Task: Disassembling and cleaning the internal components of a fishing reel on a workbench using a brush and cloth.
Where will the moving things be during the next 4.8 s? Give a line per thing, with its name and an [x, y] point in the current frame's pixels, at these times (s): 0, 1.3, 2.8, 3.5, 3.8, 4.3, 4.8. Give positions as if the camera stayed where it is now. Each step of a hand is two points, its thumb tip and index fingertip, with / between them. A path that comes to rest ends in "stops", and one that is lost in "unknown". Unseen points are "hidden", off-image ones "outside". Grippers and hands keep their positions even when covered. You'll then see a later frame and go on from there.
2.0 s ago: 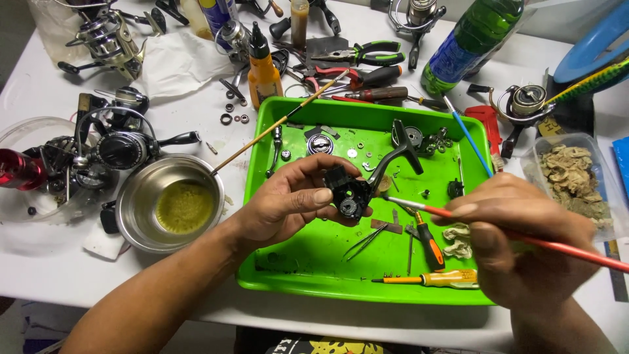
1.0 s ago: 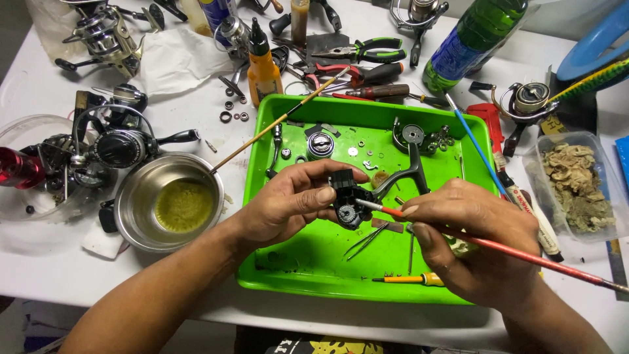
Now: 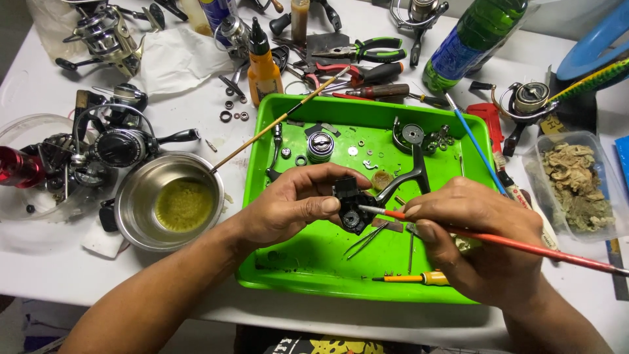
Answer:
black fishing reel body: [356, 206] [303, 247] [329, 252] stops
red-handled paintbrush: [494, 240] [406, 165] [480, 188] [506, 217] [506, 219] [461, 209] [577, 220]
small round metal gear: hidden [330, 181] [404, 194] [404, 216] [399, 221] [388, 215] [382, 216]
left hand: [337, 206]/[364, 183] [302, 277]/[292, 241] [342, 250]/[321, 234] [390, 222]/[396, 202] [385, 227]/[395, 208] [386, 220]/[385, 222] [384, 217]/[380, 230]
right hand: [422, 224]/[412, 215] [387, 179]/[365, 148] [414, 206]/[417, 196] [423, 230]/[426, 221] [423, 233]/[422, 227] [402, 226]/[402, 219] [505, 213]/[471, 165]

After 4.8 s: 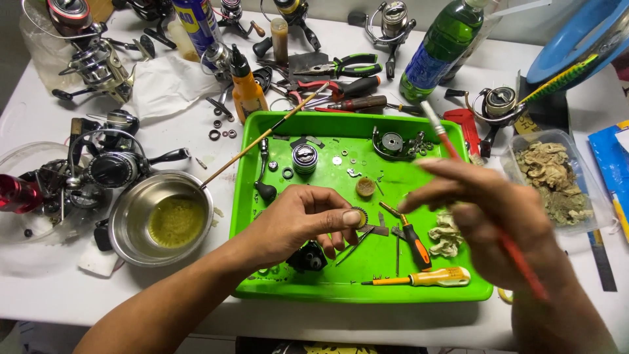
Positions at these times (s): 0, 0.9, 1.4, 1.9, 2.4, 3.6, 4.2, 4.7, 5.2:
red-handled paintbrush: [482, 200] [500, 216] [432, 164] [397, 134] [398, 141] stops
small round metal gear: [357, 217] [350, 222] [342, 202] [343, 204] [342, 204] [347, 213] [344, 229] [343, 222] [348, 211]
crumpled stained cleaning cloth: [445, 235] [445, 235] [445, 235] [445, 235] [445, 235] [450, 223] [385, 234] [386, 216] [396, 208]
left hand: [359, 218]/[358, 231] [352, 221]/[349, 232] [341, 208]/[340, 210] [343, 206]/[342, 208] [344, 205]/[342, 207] [347, 218]/[347, 213] [338, 242]/[346, 226] [337, 236]/[348, 219] [354, 223]/[347, 214]
right hand: [457, 205]/[427, 164] [442, 213]/[419, 205] [426, 154]/[410, 135] [397, 144]/[386, 123] [391, 146]/[387, 123] [468, 223]/[470, 217] [374, 221]/[377, 201] [370, 229]/[362, 215] [378, 216]/[382, 200]

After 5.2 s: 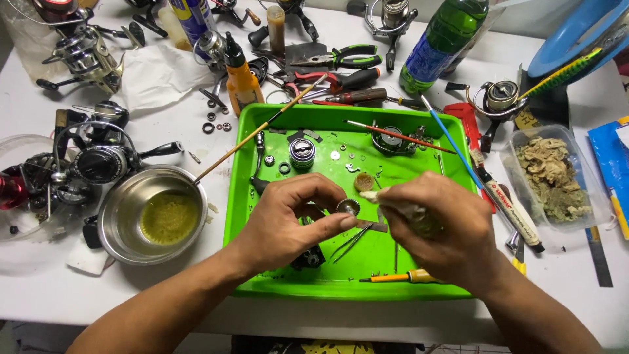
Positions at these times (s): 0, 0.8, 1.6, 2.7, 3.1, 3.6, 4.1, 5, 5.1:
small round metal gear: [348, 208] [350, 214] [351, 215] [349, 214] [348, 210] [349, 213] [352, 227] [348, 208] [348, 208]
crumpled stained cleaning cloth: [405, 208] [357, 212] [398, 225] [385, 234] [383, 238] [380, 231] [382, 233] [377, 216] [378, 218]
left hand: [354, 220]/[347, 211] [358, 229]/[347, 218] [357, 227]/[347, 217] [359, 229]/[348, 219] [357, 223]/[346, 213] [358, 228]/[348, 215] [360, 240]/[346, 226] [355, 225]/[347, 202] [356, 224]/[347, 202]
right hand: [379, 213]/[384, 197] [368, 224]/[356, 213] [380, 218]/[378, 206] [368, 223]/[354, 213] [368, 226]/[353, 208] [366, 230]/[362, 214] [364, 233]/[362, 217] [360, 217]/[367, 206] [365, 218]/[361, 208]

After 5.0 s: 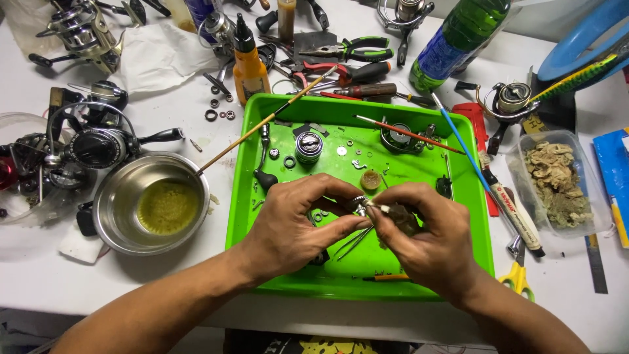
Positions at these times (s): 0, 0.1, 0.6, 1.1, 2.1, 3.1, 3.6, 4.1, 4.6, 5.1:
small round metal gear: [360, 206] [360, 205] [362, 212] [361, 209] [362, 221] [361, 214] [355, 204] [355, 204] [363, 213] [363, 220]
left hand: [366, 223]/[359, 199] [367, 222]/[359, 199] [370, 229]/[367, 205] [368, 225]/[368, 202] [368, 234]/[365, 211] [370, 237]/[359, 204] [364, 218]/[354, 200] [362, 216]/[351, 205] [366, 226]/[361, 209] [366, 232]/[369, 215]
right hand: [370, 215]/[379, 203] [375, 216]/[372, 206] [370, 217]/[380, 207] [376, 217]/[376, 203] [373, 221]/[373, 214] [374, 221]/[371, 211] [366, 219]/[369, 203] [368, 217]/[370, 204] [373, 222]/[374, 212] [372, 224]/[373, 216]

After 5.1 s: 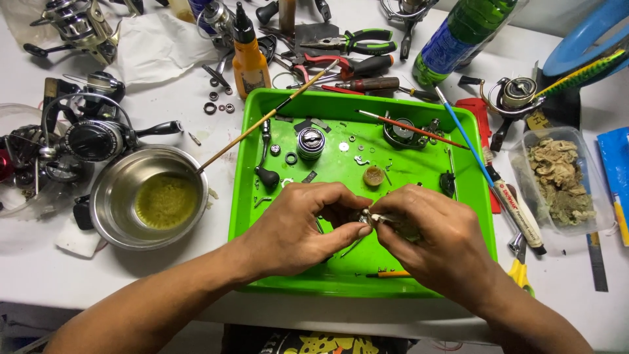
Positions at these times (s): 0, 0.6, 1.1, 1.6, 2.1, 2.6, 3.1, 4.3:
crumpled stained cleaning cloth: [395, 224] [393, 227] [399, 221] [398, 228] [394, 228] [393, 226] [392, 223] [415, 214]
left hand: [368, 229]/[371, 211] [363, 237]/[353, 213] [370, 226]/[369, 201] [371, 230]/[369, 206] [366, 233]/[368, 215] [363, 236]/[353, 199] [368, 227]/[366, 204] [368, 234]/[361, 203]
right hand: [374, 220]/[376, 212] [366, 229]/[371, 221] [381, 219]/[382, 207] [382, 223]/[382, 211] [369, 226]/[373, 213] [370, 228]/[372, 217] [367, 222]/[376, 210] [417, 203]/[411, 183]

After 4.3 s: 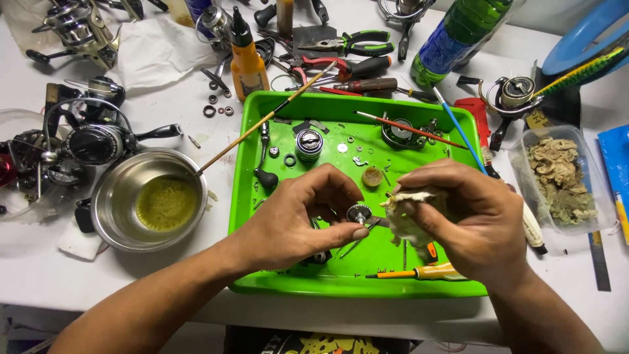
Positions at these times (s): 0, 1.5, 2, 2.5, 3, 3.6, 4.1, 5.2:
small round metal gear: [359, 214] [356, 210] [356, 209] [360, 204] [358, 203] [356, 203] [363, 217] [352, 191]
crumpled stained cleaning cloth: [411, 214] [370, 225] [364, 217] [386, 205] [374, 212] [382, 203] [370, 208] [562, 126]
left hand: [364, 235]/[357, 204] [366, 231]/[368, 206] [365, 224]/[365, 206] [364, 222]/[368, 197] [362, 221]/[364, 196] [364, 220]/[364, 193] [368, 230]/[370, 206] [355, 214]/[355, 186]
right hand: [412, 204]/[407, 183] [378, 212]/[382, 206] [369, 210]/[377, 204] [402, 189]/[412, 184] [385, 216]/[390, 201] [399, 200]/[404, 188] [376, 214]/[376, 202] [625, 111]/outside

